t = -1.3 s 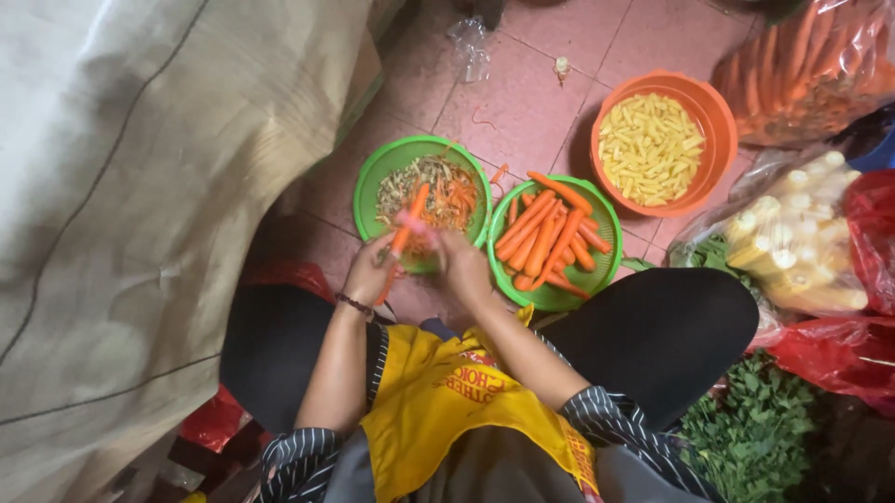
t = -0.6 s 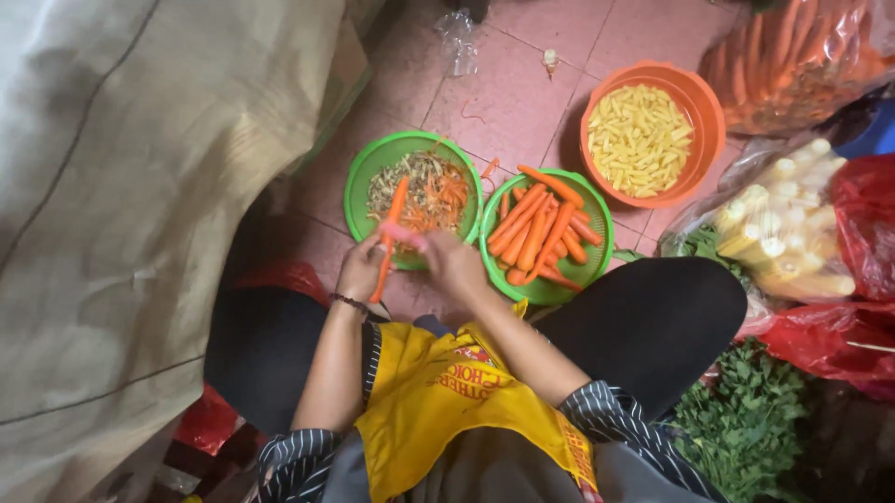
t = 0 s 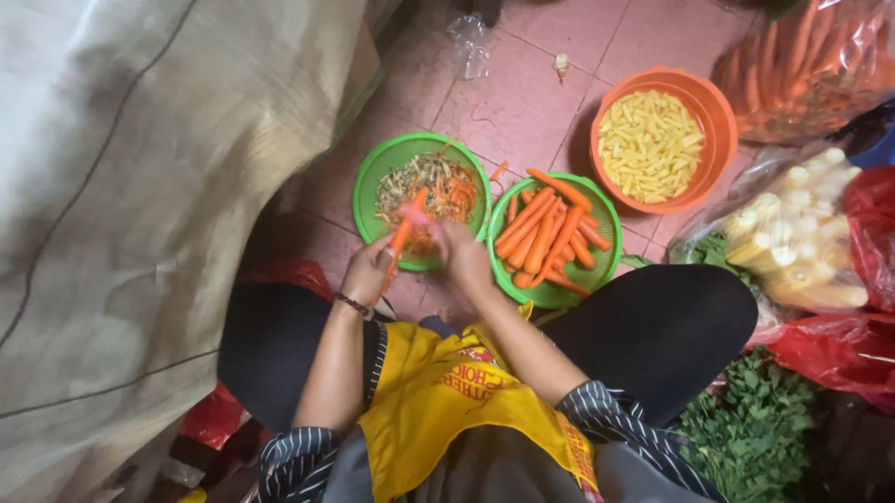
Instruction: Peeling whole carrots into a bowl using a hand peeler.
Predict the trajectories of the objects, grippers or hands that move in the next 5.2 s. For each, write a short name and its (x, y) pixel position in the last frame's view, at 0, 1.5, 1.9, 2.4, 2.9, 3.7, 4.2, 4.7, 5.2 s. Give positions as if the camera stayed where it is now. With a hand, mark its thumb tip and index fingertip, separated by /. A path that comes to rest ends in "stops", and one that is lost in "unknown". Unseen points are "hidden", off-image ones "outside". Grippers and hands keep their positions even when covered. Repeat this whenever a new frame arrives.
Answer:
pink hand peeler: (424, 222) (466, 196) (445, 204) (460, 195) (463, 189) (443, 202) (453, 192) (469, 191) (446, 210)
right hand: (435, 234)/(439, 227) (466, 210)/(470, 205) (453, 217)/(454, 209) (461, 210)/(462, 203) (465, 203)/(466, 198) (448, 213)/(452, 214) (457, 207)/(461, 205) (467, 205)/(469, 208) (452, 221)/(457, 219)

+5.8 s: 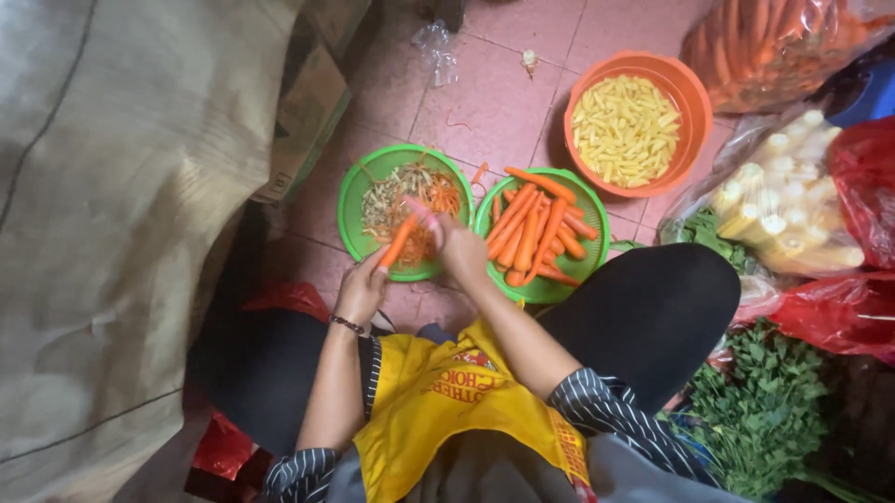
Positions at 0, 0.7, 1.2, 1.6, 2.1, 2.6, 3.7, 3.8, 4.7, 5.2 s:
long orange carrot: (392, 254) (398, 271) (368, 227) (402, 252) (438, 246) (428, 248) (400, 240) (390, 236) (405, 228) (396, 234)
pink hand peeler: (427, 218) (425, 220) (441, 223) (458, 202) (493, 189) (475, 189) (407, 191) (398, 191) (401, 179) (397, 225)
left hand: (384, 268)/(389, 247) (391, 284)/(386, 268) (329, 226)/(323, 216) (395, 233)/(404, 223) (415, 267)/(420, 283) (392, 259)/(399, 244) (404, 257)/(405, 256) (395, 257)/(396, 256) (409, 244)/(412, 243) (396, 259)/(386, 240)
right hand: (432, 225)/(438, 224) (424, 233)/(427, 221) (423, 244)/(425, 245) (431, 224)/(437, 210) (462, 201)/(472, 192) (444, 203)/(458, 194) (400, 207)/(405, 197) (399, 207)/(401, 194) (403, 191)/(399, 191) (418, 237)/(415, 232)

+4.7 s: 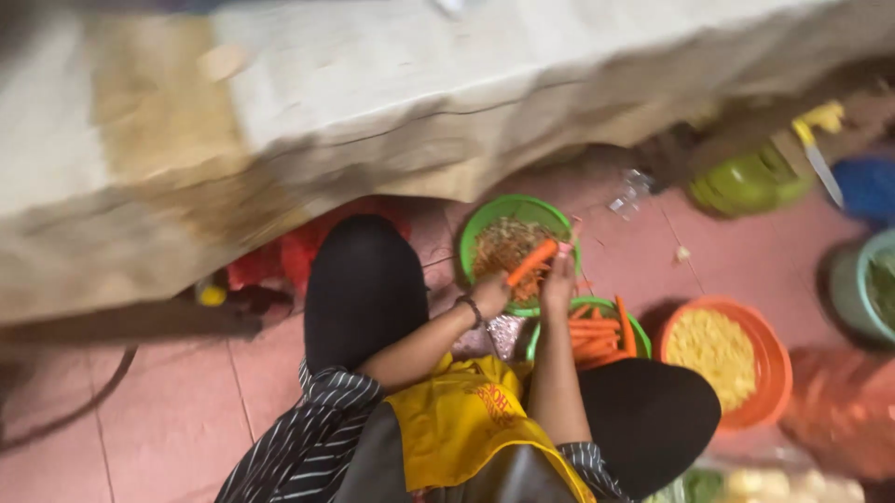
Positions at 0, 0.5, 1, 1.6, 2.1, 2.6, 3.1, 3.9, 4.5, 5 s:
long orange carrot: (520, 271) (521, 268) (509, 256) (516, 254) (528, 286) (511, 273) (509, 263) (522, 279) stops
pink hand peeler: (568, 245) (548, 265) (509, 272) (523, 266) (582, 264) (555, 261) (543, 259) (577, 260) stops
left hand: (512, 283)/(510, 284) (504, 281)/(509, 264) (488, 271)/(487, 270) (492, 268)/(495, 262) (498, 299)/(497, 306) (493, 285)/(507, 271) (492, 269)/(505, 258) (503, 284)/(520, 279) (500, 284)/(515, 276) (499, 278)/(514, 272)
right hand: (561, 252)/(555, 248) (553, 287)/(551, 282) (524, 285)/(521, 279) (527, 283)/(529, 274) (569, 268)/(561, 268) (557, 276)/(557, 266) (544, 280)/(546, 268) (578, 280)/(583, 274) stops

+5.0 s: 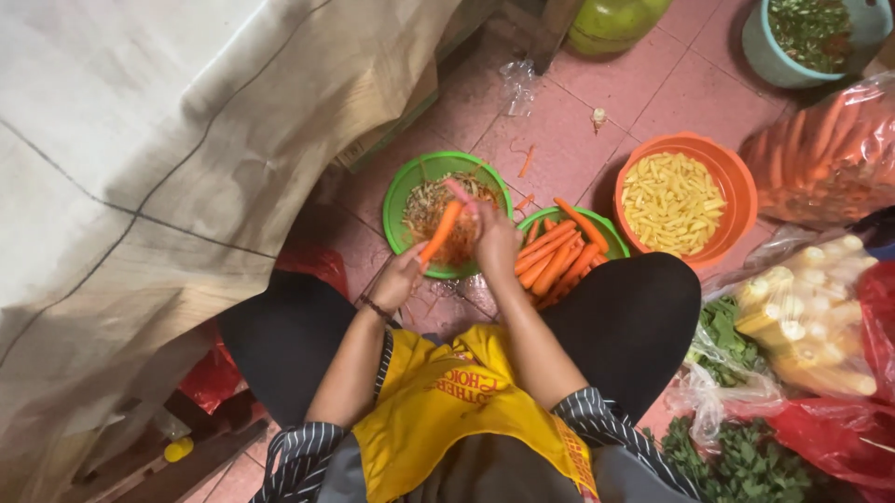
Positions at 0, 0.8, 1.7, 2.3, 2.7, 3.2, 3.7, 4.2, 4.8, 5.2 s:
long orange carrot: (435, 243) (406, 225) (425, 249) (420, 237) (426, 244) stops
pink hand peeler: (464, 197) (412, 243) (476, 200) (469, 193) (463, 196) (470, 198) (466, 199) (459, 199) (486, 189) (464, 199)
left hand: (421, 259)/(431, 243) (398, 245)/(406, 235) (414, 263)/(427, 247) (409, 255)/(413, 236) (410, 258)/(420, 240) (418, 264)/(424, 245) (418, 265)/(422, 241) (417, 269)/(422, 243) (416, 260)/(428, 260) (418, 262)/(428, 242)
right hand: (479, 215)/(477, 203) (432, 249)/(429, 243) (480, 217)/(482, 206) (478, 211)/(482, 202) (473, 210)/(473, 200) (479, 210)/(482, 205) (475, 217)/(476, 205) (471, 214)/(471, 205) (490, 205)/(492, 198) (470, 218)/(471, 207)

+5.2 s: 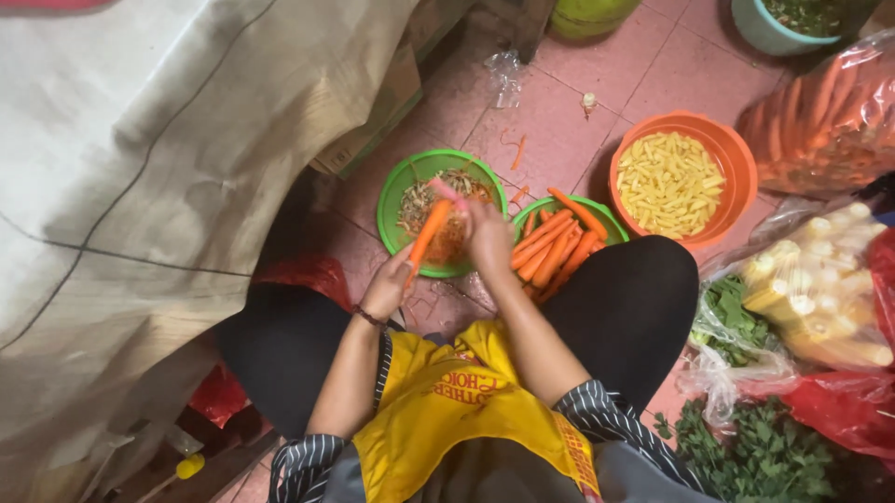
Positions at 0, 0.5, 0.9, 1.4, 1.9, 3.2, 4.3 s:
long orange carrot: (422, 245) (417, 238) (412, 234) (415, 237) (423, 242) (413, 242) (416, 274)
pink hand peeler: (452, 197) (457, 194) (438, 209) (447, 194) (458, 191) (468, 198) (490, 205)
left hand: (412, 263)/(421, 242) (408, 260)/(409, 236) (406, 256)/(404, 232) (410, 252)/(406, 234) (409, 261)/(419, 243) (405, 262)/(408, 243) (412, 266)/(426, 282)

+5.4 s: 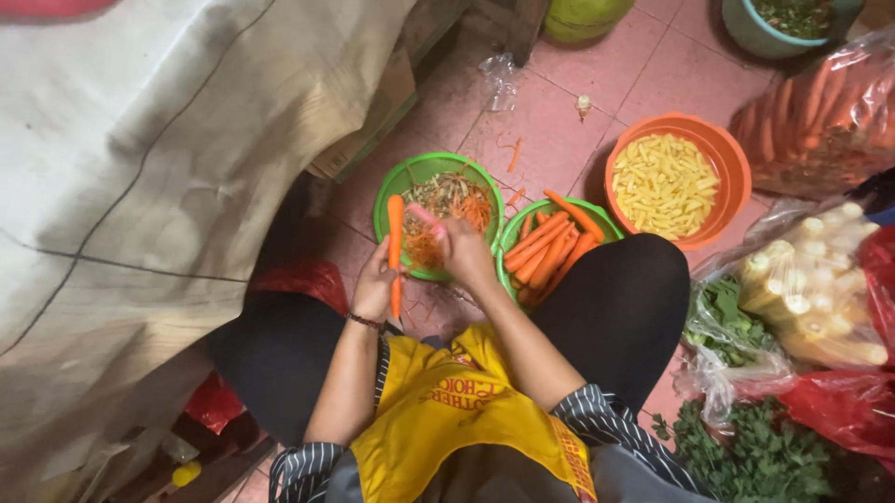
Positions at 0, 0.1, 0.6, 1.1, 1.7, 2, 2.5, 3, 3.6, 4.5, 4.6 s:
long orange carrot: (396, 254) (390, 253) (391, 250) (406, 260) (393, 253) (400, 247) (562, 220) hidden hidden hidden hidden
pink hand peeler: (428, 221) (397, 247) (427, 218) (452, 208) (426, 236) (424, 257) (567, 239) (543, 240) (530, 234) (558, 233) (558, 229)
left hand: (397, 268)/(389, 236) (393, 264)/(388, 237) (394, 267)/(386, 234) (403, 282)/(405, 245) (399, 259)/(389, 234) (397, 241)/(385, 225) (411, 217)/(398, 196) (419, 208)/(412, 195) (408, 224)/(391, 202) (394, 221)/(388, 197) (395, 222)/(387, 200)
right hand: (439, 231)/(440, 226) (412, 259)/(409, 249) (439, 231)/(441, 222) (456, 215)/(460, 212) (415, 254)/(425, 252) (423, 288)/(427, 273) (558, 267)/(566, 252) (527, 259)/(545, 248) (527, 234)/(533, 238) (557, 240)/(570, 238) (557, 233)/(567, 236)

